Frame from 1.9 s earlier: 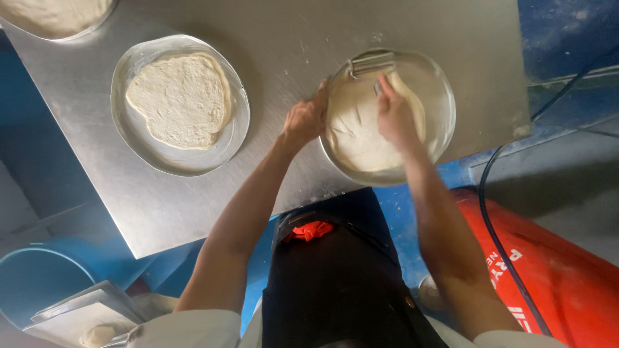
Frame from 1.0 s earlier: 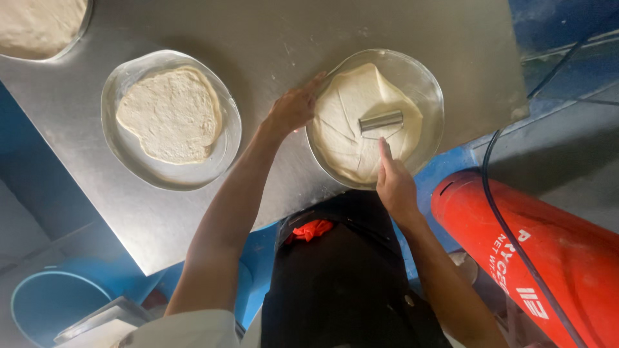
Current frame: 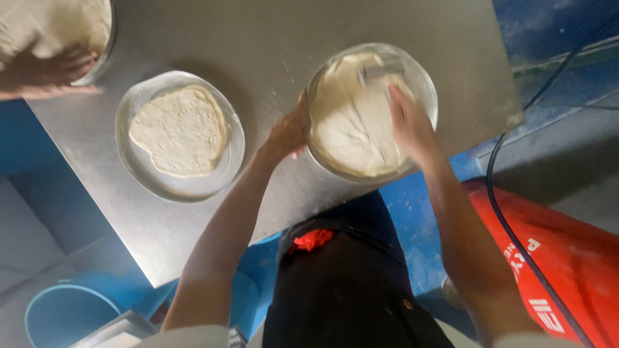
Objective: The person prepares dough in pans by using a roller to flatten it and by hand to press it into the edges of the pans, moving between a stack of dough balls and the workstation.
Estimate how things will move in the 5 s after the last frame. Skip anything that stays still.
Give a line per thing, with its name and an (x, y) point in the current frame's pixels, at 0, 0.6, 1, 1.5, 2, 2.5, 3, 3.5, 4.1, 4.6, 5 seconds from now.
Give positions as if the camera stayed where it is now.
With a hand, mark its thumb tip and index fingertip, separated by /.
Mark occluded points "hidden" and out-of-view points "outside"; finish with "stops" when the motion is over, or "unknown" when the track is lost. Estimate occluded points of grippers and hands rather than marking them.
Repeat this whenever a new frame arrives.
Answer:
small steel dough roller: (381, 74) (349, 99) (328, 103) (325, 124) (346, 154) (366, 148) (347, 153) (417, 118) (419, 49) (376, 86) (339, 88)
round metal pan with dough: (371, 112) (335, 119) (324, 126) (313, 117) (314, 121) (312, 93) (304, 72) (320, 69) hidden hidden hidden
round metal pan with dough: (180, 135) (180, 135) (180, 135) (180, 135) (180, 135) (180, 135) (180, 135) (180, 135) (204, 118) (357, 130) (369, 127)
left hand: (304, 118)/(299, 87) (289, 82)/(301, 60) (286, 79)/(303, 57) (285, 72)/(301, 49) (275, 75)/(290, 49) (279, 126)/(266, 98) (289, 132)/(271, 108) (296, 125)/(276, 104) (192, 169)/(182, 166) (303, 165)/(273, 161) (308, 142)/(299, 121)
right hand: (393, 100)/(392, 87) (378, 121)/(364, 104) (364, 123)/(349, 107) (347, 152)/(337, 128) (366, 177)/(355, 154) (373, 176)/(373, 155) (357, 174)/(356, 151) (450, 136)/(438, 116) (434, 75)/(431, 55) (400, 112)/(393, 90) (361, 106)/(352, 88)

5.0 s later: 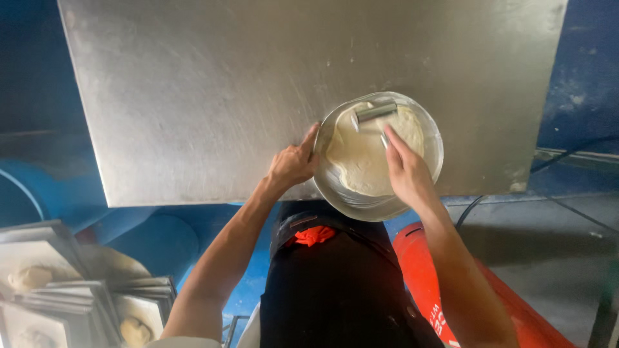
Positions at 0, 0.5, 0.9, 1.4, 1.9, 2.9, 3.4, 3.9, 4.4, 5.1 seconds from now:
small steel dough roller: (375, 116) (387, 128) (387, 150) (389, 163) (409, 138) (410, 120) (434, 87) (397, 156) (410, 118) (405, 159)
round metal pan with dough: (378, 156) (379, 150) (396, 143) (400, 132) (395, 140) (394, 135) (394, 127) (392, 128) (392, 132) (348, 120)
left hand: (316, 147)/(315, 121) (320, 156)/(309, 121) (331, 142)/(322, 105) (336, 136)/(330, 97) (331, 123)/(331, 87) (325, 120)/(333, 82) (322, 120)/(330, 81) (321, 118)/(326, 84) (316, 122)/(326, 88) (309, 65)/(327, 47)
right hand: (388, 145)/(388, 122) (395, 148)/(398, 128) (396, 182)/(398, 160) (395, 192)/(401, 172) (407, 173)/(416, 154) (412, 155)/(418, 136) (436, 132)/(435, 110) (388, 188)/(404, 172) (395, 150)/(410, 132) (425, 180)/(414, 161)

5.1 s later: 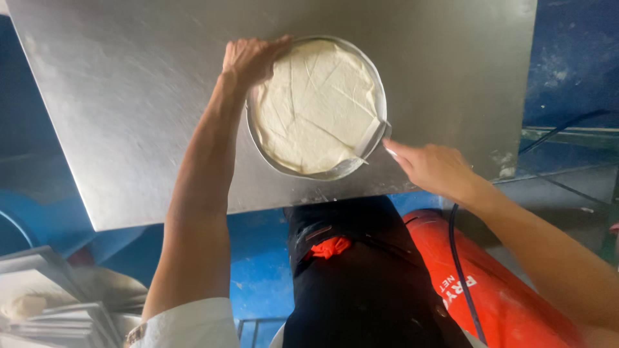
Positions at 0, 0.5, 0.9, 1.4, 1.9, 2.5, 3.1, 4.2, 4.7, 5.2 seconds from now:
small steel dough roller: (374, 139) (314, 117) (330, 120) (304, 119) (294, 108) (340, 127) (275, 65) hidden hidden hidden
round metal pan with dough: (316, 107) (311, 108) (313, 91) (307, 113) (303, 114) (303, 124) (312, 98) hidden hidden hidden
left hand: (275, 58)/(291, 40) (276, 47)/(281, 38) (278, 47)/(281, 32) (279, 56)/(291, 41) (258, 49)/(255, 31) (249, 146)/(237, 126) (270, 135)/(250, 116) (293, 236)/(291, 229) outside outside
right hand: (395, 158)/(383, 141) (338, 147)/(334, 121) (358, 156)/(349, 129) (346, 149)/(330, 124) (336, 124)/(318, 109) (386, 141)/(368, 124) (294, 84)/(286, 61) (428, 128)/(425, 111) (290, 323)/(282, 316) outside

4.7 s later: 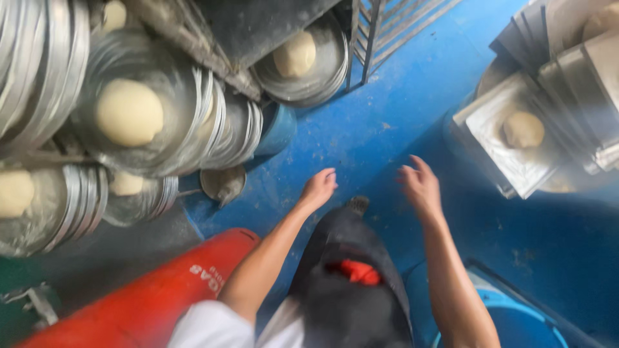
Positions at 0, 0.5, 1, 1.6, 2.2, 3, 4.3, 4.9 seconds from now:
round metal pan with dough: (300, 58) (300, 58) (243, 60) (292, 91) (346, 122) outside outside outside
stack of round metal pans with dough: hidden hidden hidden (324, 42) (440, 37) hidden hidden hidden
left hand: (333, 175)/(334, 171) (285, 259)/(289, 259) (302, 250)/(304, 246) (280, 227)/(284, 226) (263, 91)/(292, 82) outside outside outside
right hand: (405, 168)/(411, 156) (320, 54)/(306, 49) (283, 71)/(279, 56) (340, 123)/(335, 108) (426, 130)/(413, 117) outside outside outside

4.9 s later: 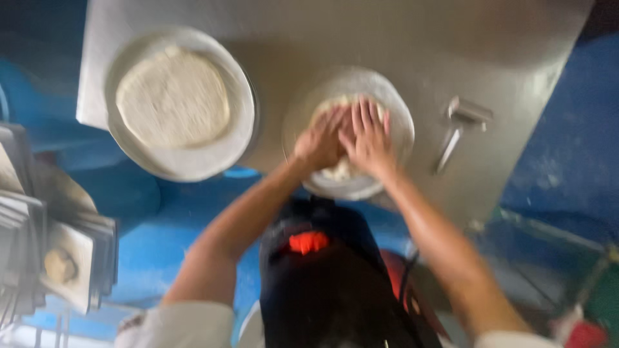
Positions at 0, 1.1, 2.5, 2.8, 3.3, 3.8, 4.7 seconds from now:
small steel dough roller: (466, 118) (457, 115) (389, 120) (385, 82) (404, 80) (423, 94) (426, 84)
round metal pan with dough: (348, 133) (348, 133) (375, 133) (380, 131) (392, 132) (400, 131) (421, 119)
left hand: (353, 149)/(352, 118) (368, 167)/(369, 129) (325, 122)/(326, 84) (325, 115)/(334, 83) (320, 122)/(339, 82) (322, 139)/(325, 100) (331, 117)/(342, 85)
right hand: (344, 138)/(358, 109) (429, 149)/(461, 129) (390, 142)/(397, 125) (388, 110)/(392, 93) (404, 100)/(408, 87) (417, 118)/(425, 102) (420, 111)/(422, 99)

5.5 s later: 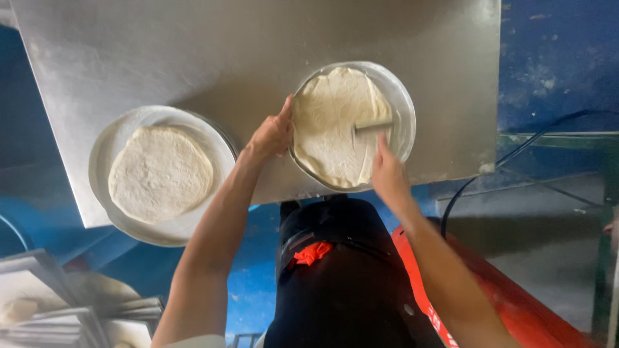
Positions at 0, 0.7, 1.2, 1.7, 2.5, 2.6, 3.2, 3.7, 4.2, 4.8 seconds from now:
small steel dough roller: (373, 129) (309, 135) (296, 130) (304, 127) (371, 144) (367, 150) (331, 155) (359, 167) (372, 69) (348, 110)
round metal pan with dough: (351, 126) (318, 144) (321, 139) (332, 133) (318, 136) (319, 142) (336, 131) (347, 130) (320, 112) hidden
left hand: (291, 133)/(286, 109) (267, 106)/(280, 88) (269, 101)/(282, 80) (277, 100)/(269, 83) (263, 109)/(275, 87) (262, 109)/(270, 89) (275, 119)/(277, 99) (286, 126)/(289, 106) (263, 130)/(254, 103) (147, 243)/(125, 242)
right hand: (378, 147)/(382, 127) (333, 158)/(324, 138) (312, 153)/(309, 130) (324, 162)/(321, 137) (400, 162)/(383, 145) (392, 157)/(375, 140) (345, 179)/(342, 156) (372, 194)/(372, 176) (389, 109)/(390, 91) (352, 136)/(357, 116)

